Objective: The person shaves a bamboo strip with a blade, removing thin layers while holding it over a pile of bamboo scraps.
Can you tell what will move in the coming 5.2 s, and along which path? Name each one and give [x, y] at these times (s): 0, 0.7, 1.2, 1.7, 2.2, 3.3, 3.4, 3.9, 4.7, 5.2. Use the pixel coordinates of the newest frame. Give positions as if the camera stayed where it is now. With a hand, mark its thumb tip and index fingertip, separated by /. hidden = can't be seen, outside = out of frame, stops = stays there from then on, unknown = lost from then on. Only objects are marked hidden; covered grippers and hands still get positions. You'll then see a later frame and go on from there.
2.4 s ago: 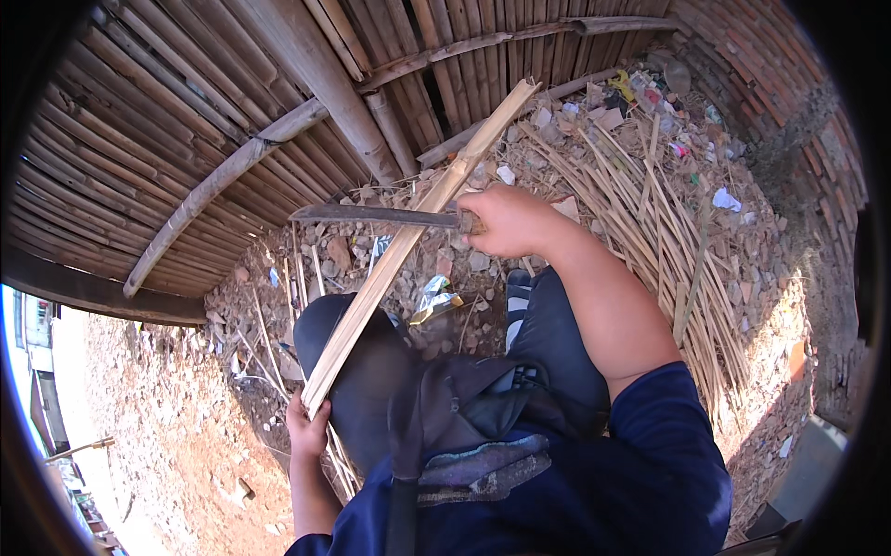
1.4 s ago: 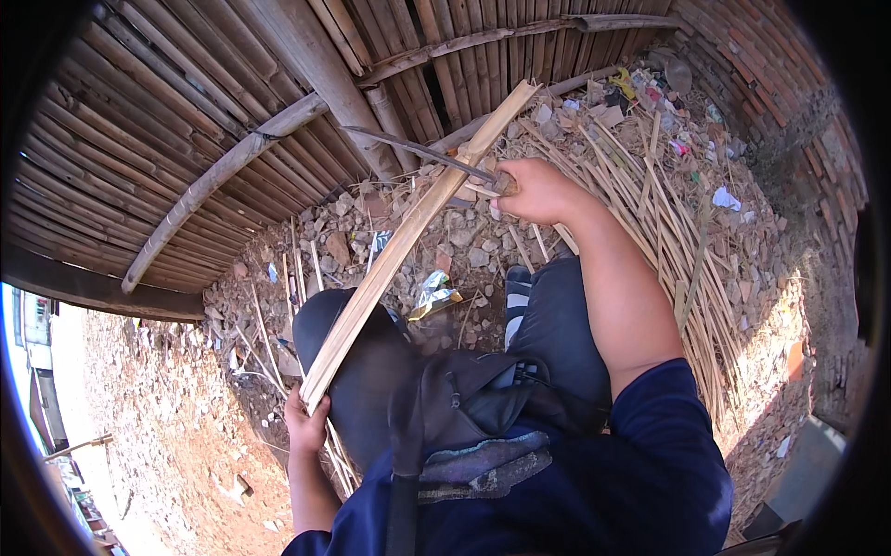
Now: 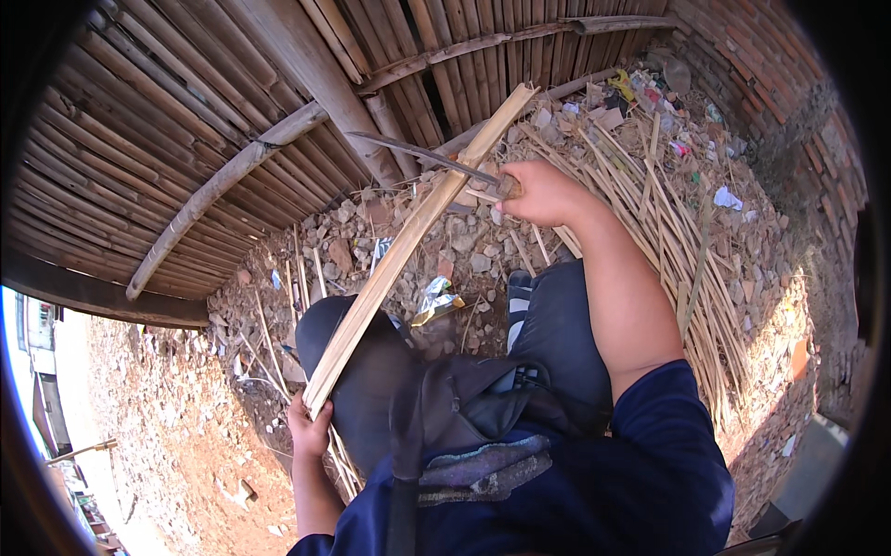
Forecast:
machete blade: [432, 157] [422, 174] [432, 164] [401, 202] [410, 193] [406, 195] [415, 185] [434, 163] [442, 137] [447, 147]
right hand: [502, 208]/[499, 179] [497, 215]/[496, 187] [502, 213]/[498, 185] [485, 235]/[482, 205] [489, 230]/[487, 204] [490, 232]/[490, 205] [496, 223]/[496, 197] [501, 208]/[501, 182] [506, 200]/[507, 171] [511, 201]/[511, 173]

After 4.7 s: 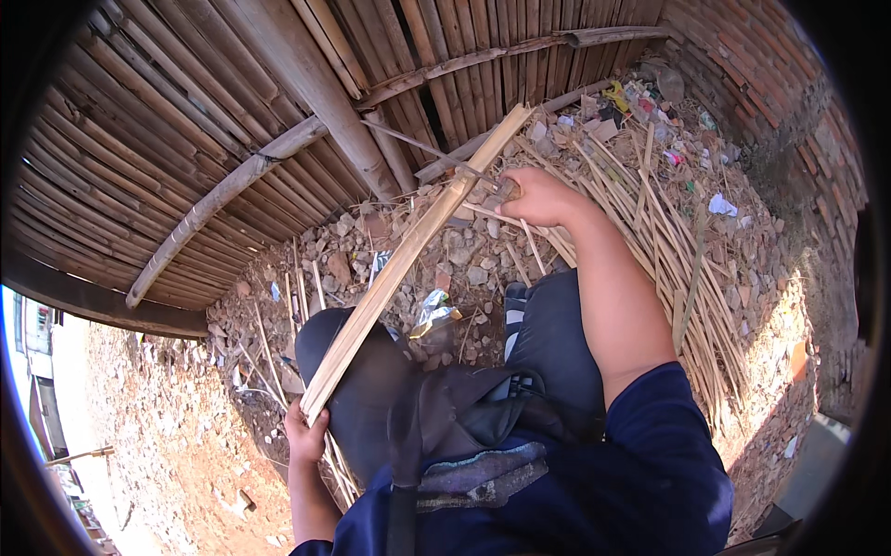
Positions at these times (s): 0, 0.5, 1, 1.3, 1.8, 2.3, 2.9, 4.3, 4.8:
machete blade: [437, 153] [442, 163] [447, 158] [411, 191] [403, 202] [467, 116] [521, 95] hidden hidden
wide bamboo strip: [402, 257] [403, 262] [404, 261] [400, 255] [402, 251] [401, 237] [268, 317] [309, 294] [309, 294]
left hand: [325, 412]/[319, 402] [327, 410]/[317, 400] [327, 409]/[317, 401] [323, 412]/[315, 403] [318, 411]/[315, 403] [329, 414]/[309, 402] [295, 458]/[287, 456] [349, 445]/[356, 459] [352, 455]/[358, 465]
right hand: [500, 214]/[501, 185] [505, 214]/[505, 187] [508, 215]/[511, 189] [489, 238]/[484, 208] [488, 239]/[480, 209] [520, 188]/[525, 169] [533, 164]/[544, 162] [586, 303]/[586, 304] [588, 302]/[586, 305]

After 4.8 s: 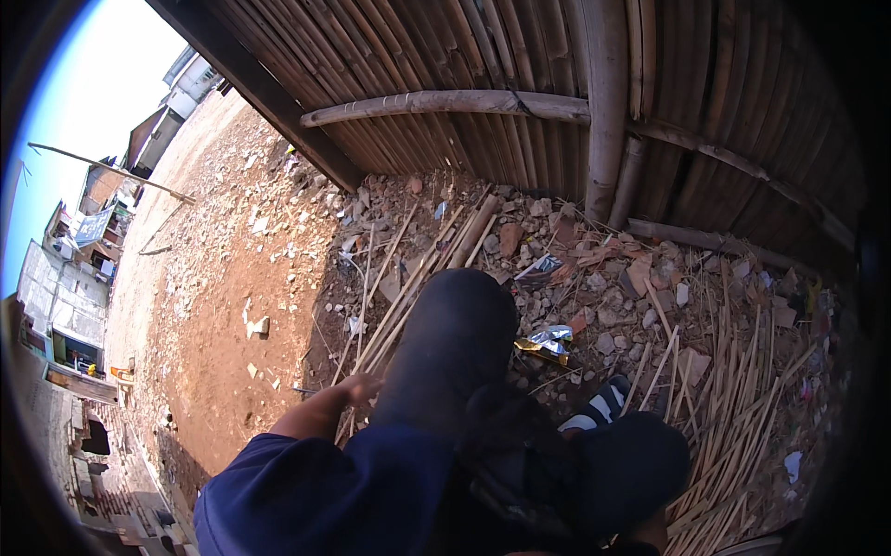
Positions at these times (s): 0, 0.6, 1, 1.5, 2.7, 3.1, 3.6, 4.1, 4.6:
machete blade: hidden hidden hidden hidden [837, 407] [712, 379] [661, 346] [589, 395] [597, 374]
thin bamboo strip: hidden hidden hidden hidden hidden [737, 369] [666, 313] [613, 390] [579, 385]
left hand: [383, 381]/[379, 390] [393, 376]/[386, 384] [372, 372]/[380, 371] [390, 312]/[398, 306] [443, 276]/[441, 273] [597, 269]/[624, 231] [515, 254]/[514, 232] [514, 318]/[518, 291] [460, 353]/[450, 333]
right hand: [653, 444]/[649, 444] [665, 459]/[658, 460] [668, 503]/[673, 502] [657, 531]/[664, 526] unknown

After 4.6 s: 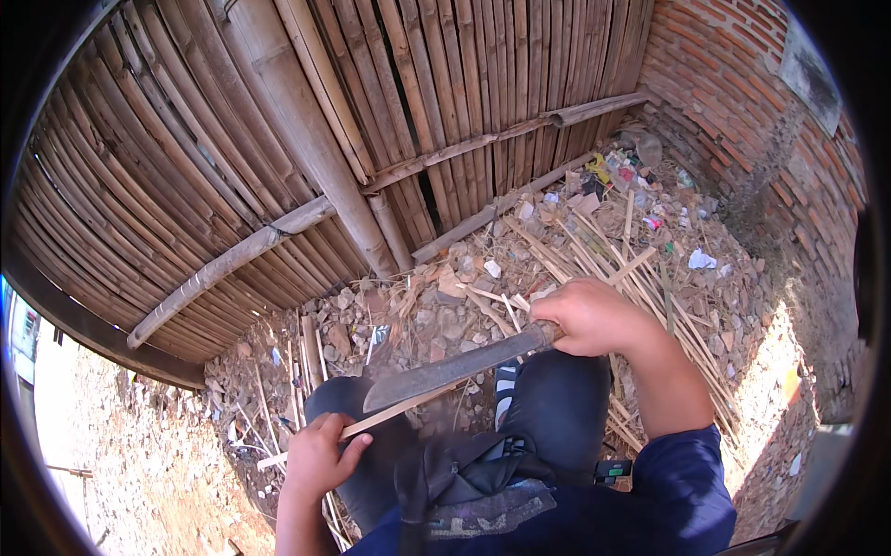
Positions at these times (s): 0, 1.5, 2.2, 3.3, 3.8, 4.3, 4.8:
machete blade: [457, 368] [376, 296] [420, 226] [410, 261] [400, 273] [400, 275] [392, 290]
thin bamboo strip: [452, 385] [425, 271] [424, 269] [436, 277] [419, 277] [418, 281] [416, 284]
left hand: [364, 437]/[347, 431] [384, 394]/[382, 391] [390, 402]/[377, 393] [402, 401]/[393, 396] [395, 394]/[380, 396] stops
right hand: [562, 337]/[547, 319] [457, 315]/[453, 294] [470, 293]/[462, 269] [475, 301]/[467, 280] [471, 306]/[460, 286] [467, 309]/[458, 291] [463, 313]/[456, 294]

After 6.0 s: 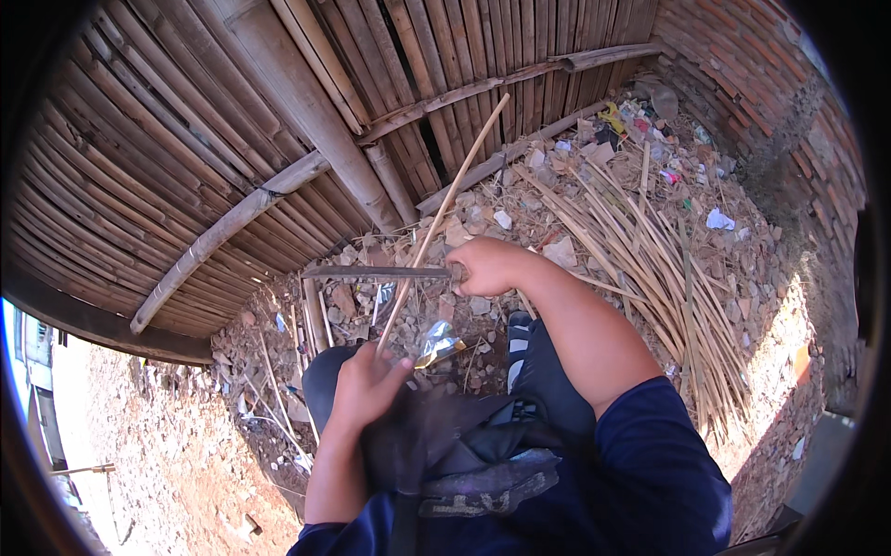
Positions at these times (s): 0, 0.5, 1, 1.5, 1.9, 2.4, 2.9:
machete blade: [381, 272] [380, 272] [380, 275] [378, 256] [416, 189] [419, 192] [409, 205]
thin bamboo strip: [430, 234] [430, 232] [428, 230] [426, 221] [420, 215] stops
right hand: [463, 290]/[455, 266] [466, 284]/[453, 261] [467, 286]/[454, 264] [465, 276]/[457, 251] [475, 245]/[475, 220] [479, 244]/[479, 220] [476, 253]/[470, 227]

